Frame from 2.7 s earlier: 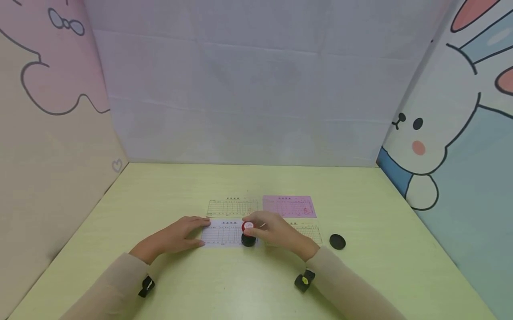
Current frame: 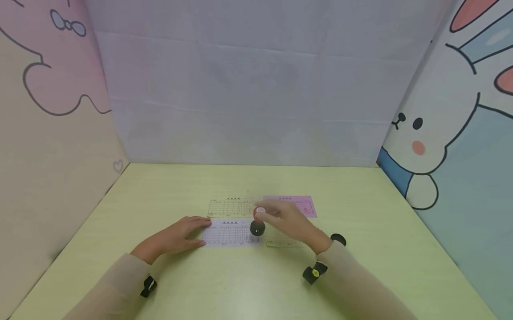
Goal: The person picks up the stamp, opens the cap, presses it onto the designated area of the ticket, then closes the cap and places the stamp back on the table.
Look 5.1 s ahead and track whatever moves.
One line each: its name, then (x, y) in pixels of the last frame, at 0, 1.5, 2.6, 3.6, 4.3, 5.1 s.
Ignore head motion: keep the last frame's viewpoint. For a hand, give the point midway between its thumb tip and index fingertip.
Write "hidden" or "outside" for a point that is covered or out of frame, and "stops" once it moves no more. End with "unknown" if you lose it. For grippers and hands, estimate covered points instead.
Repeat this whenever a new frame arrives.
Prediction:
red-handled stamp: (258, 221) (298, 221) (318, 226) (315, 233) stops
right hand: (254, 213) (295, 212) (315, 218) (312, 225) stops

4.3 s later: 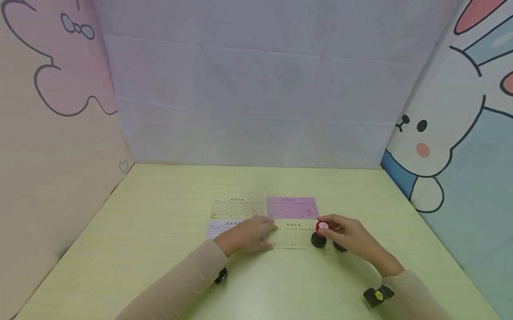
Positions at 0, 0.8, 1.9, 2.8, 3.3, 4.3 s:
red-handled stamp: (321, 234) (320, 234) (320, 235) (321, 235) (323, 229) (341, 224)
right hand: (318, 226) (318, 226) (317, 227) (317, 228) (322, 219) (343, 208)

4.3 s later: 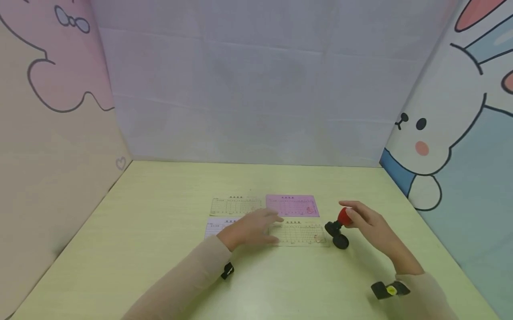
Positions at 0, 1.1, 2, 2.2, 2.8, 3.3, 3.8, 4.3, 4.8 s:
red-handled stamp: (340, 222) (366, 223) (374, 228) (374, 228) (366, 229) (355, 228) (343, 225) (326, 218) (313, 217)
round black stamp cap: (341, 242) (341, 242) (345, 245) (345, 245) (340, 237) (330, 228) (319, 223) (305, 217) (294, 215)
left hand: (280, 231) (331, 238) (346, 246) (346, 247) (342, 240) (333, 230) (321, 224) (309, 220) (296, 217)
right hand: (342, 207) (372, 213) (382, 220) (381, 220) (374, 220) (364, 220) (351, 216) (334, 212) (322, 213)

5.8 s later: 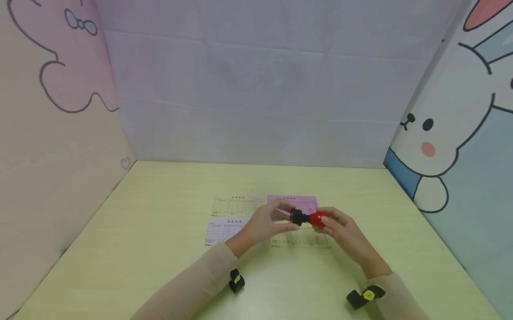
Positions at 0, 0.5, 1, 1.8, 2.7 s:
red-handled stamp: (309, 218) (309, 218) (307, 215) (323, 209) (348, 207)
round black stamp cap: (293, 216) (294, 216) (292, 213) (307, 210) (342, 216)
left hand: (296, 218) (296, 219) (294, 215) (287, 215) (269, 211)
right hand: (316, 214) (316, 214) (314, 211) (330, 203) (348, 199)

